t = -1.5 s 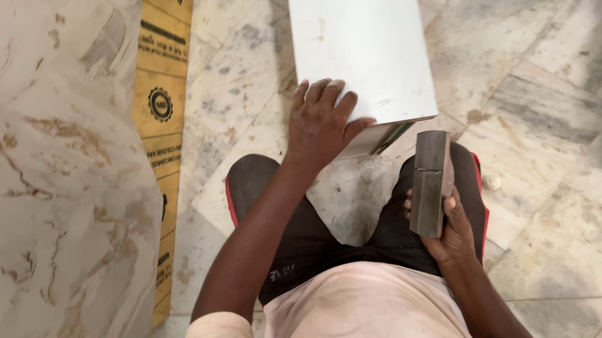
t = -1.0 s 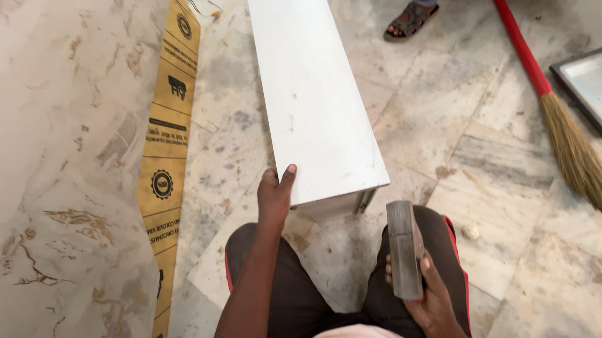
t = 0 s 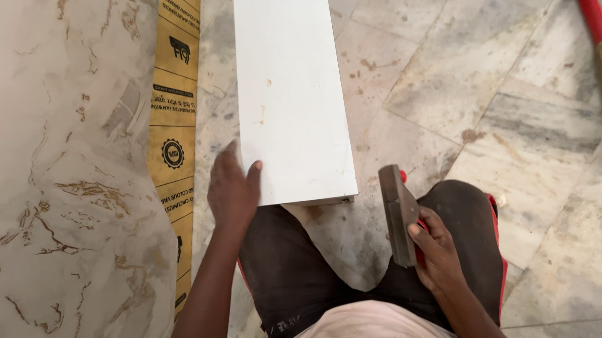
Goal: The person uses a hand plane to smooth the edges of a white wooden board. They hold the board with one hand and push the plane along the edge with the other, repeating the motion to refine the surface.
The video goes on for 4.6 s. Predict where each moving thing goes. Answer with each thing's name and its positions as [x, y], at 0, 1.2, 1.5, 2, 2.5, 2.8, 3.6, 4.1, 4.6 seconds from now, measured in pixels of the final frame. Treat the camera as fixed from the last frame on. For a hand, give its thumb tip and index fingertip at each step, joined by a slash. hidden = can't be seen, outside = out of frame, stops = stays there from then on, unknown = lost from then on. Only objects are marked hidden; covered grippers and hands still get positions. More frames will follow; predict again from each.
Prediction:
metal hand plane with red knob: [401, 216] [367, 191] [369, 198] [357, 178] [363, 178] [344, 101] [344, 90] [385, 233] [374, 215]
white wooden board: [290, 84] [281, 100] [281, 98] [280, 98] [283, 94] [281, 88] [283, 88] [296, 97] [287, 99]
left hand: [258, 164]/[232, 145] [329, 133]/[322, 107] [324, 135]/[320, 107] [323, 137]/[320, 107] [325, 136]/[318, 108] [322, 131]/[318, 105] [317, 137]/[322, 112] [327, 134]/[330, 110] [334, 140]/[323, 109]
right hand: [412, 226]/[406, 212] [374, 196]/[371, 169] [379, 196]/[376, 173] [365, 168]/[361, 150] [373, 167]/[371, 152] [347, 83]/[344, 74] [347, 70]/[342, 64] [398, 224]/[384, 208] [387, 214]/[379, 196]

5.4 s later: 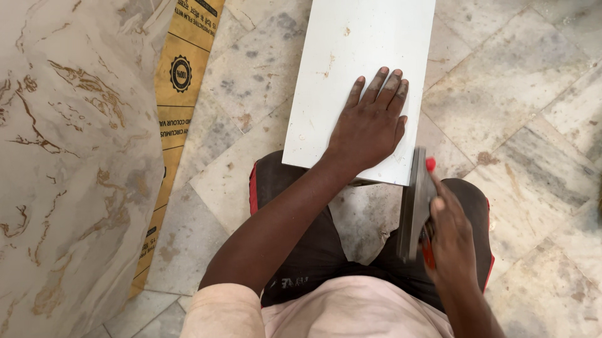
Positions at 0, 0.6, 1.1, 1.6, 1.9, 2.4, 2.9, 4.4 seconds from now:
metal hand plane with red knob: [417, 203] [417, 193] [421, 199] [445, 63] [430, 167] [451, 36] [434, 109] [411, 185]
white wooden board: [367, 58] [366, 60] [371, 57] [376, 50] [381, 39] [384, 33] [389, 22] [399, 34]
right hand: [440, 196]/[430, 178] [437, 187]/[424, 170] [443, 191]/[435, 172] [469, 44]/[451, 35] [454, 157]/[447, 143] [474, 17]/[455, 15] [457, 101]/[441, 91] [427, 188]/[420, 173]

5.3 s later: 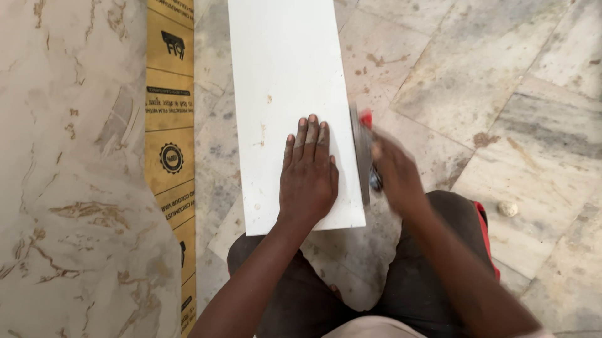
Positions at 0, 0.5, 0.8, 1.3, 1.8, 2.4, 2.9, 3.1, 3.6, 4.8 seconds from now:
metal hand plane with red knob: [363, 153] [376, 257] [365, 167] [368, 190] [373, 189] [382, 227] [338, 52] [348, 94] [372, 175] [349, 105]
white wooden board: [292, 99] [291, 105] [291, 109] [286, 112] [288, 113] [288, 110] [272, 92] [276, 81] [296, 62] [282, 45]
left hand: [330, 159]/[322, 126] [329, 157]/[320, 124] [329, 156]/[320, 125] [327, 159]/[316, 127] [333, 160]/[319, 127] [333, 162]/[321, 128] [323, 166]/[311, 131] [322, 154]/[317, 125] [327, 51]/[315, 26] [308, 54]/[306, 25]
right hand: [378, 149]/[376, 142] [386, 251]/[379, 223] [378, 162]/[370, 147] [382, 190]/[377, 175] [384, 185]/[379, 168] [394, 222]/[386, 197] [339, 35]/[336, 27] [355, 77]/[355, 69] [384, 167]/[379, 150] [359, 99]/[356, 86]

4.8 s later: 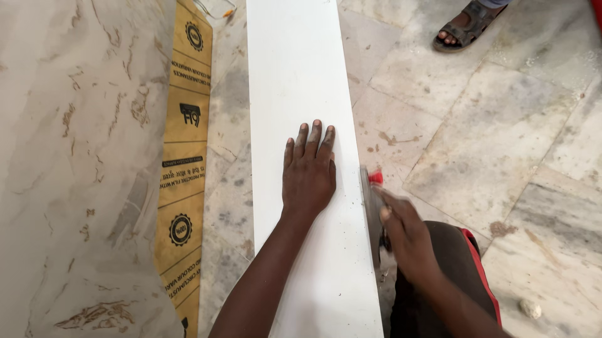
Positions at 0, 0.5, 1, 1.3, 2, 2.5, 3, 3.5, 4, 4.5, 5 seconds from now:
metal hand plane with red knob: [373, 216] [365, 129] [364, 114] [355, 66] [351, 46] [375, 224] [356, 77] [398, 151] [398, 154] [400, 154] [391, 159]
white wooden board: [303, 146] [306, 144] [306, 135] [306, 135] [306, 128] [302, 141] [304, 147] [296, 166] [295, 179] [292, 189] [292, 195]
left hand: [330, 157]/[330, 128] [334, 157]/[331, 128] [336, 156]/[330, 127] [334, 154]/[329, 125] [334, 157]/[329, 127] [330, 153]/[324, 124] [332, 156]/[326, 127] [348, 172]/[325, 137] outside [368, 310]/[346, 260] outside
right hand: [384, 214]/[380, 193] [377, 120]/[370, 116] [374, 105]/[370, 96] [362, 48]/[354, 43] [359, 30]/[352, 27] [387, 221]/[382, 200] [365, 65]/[358, 60] [414, 138]/[400, 130] [412, 143]/[402, 133] [415, 144]/[405, 133] [406, 151]/[397, 140]

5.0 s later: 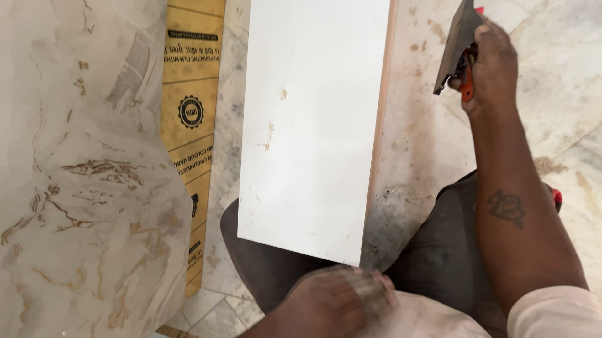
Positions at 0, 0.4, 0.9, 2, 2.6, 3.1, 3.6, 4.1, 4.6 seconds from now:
metal hand plane with red knob: [456, 45] [455, 48] [416, 53] [402, 51] outside outside outside outside outside
white wooden board: [315, 80] [310, 85] [313, 84] [323, 20] outside outside outside outside outside
left hand: [371, 312]/[388, 289] [359, 245]/[350, 195] [357, 170]/[353, 128] outside outside outside outside outside outside
right hand: [483, 33]/[476, 17] [484, 25]/[474, 14] [451, 43]/[416, 12] [420, 43]/[415, 33] outside outside outside outside outside

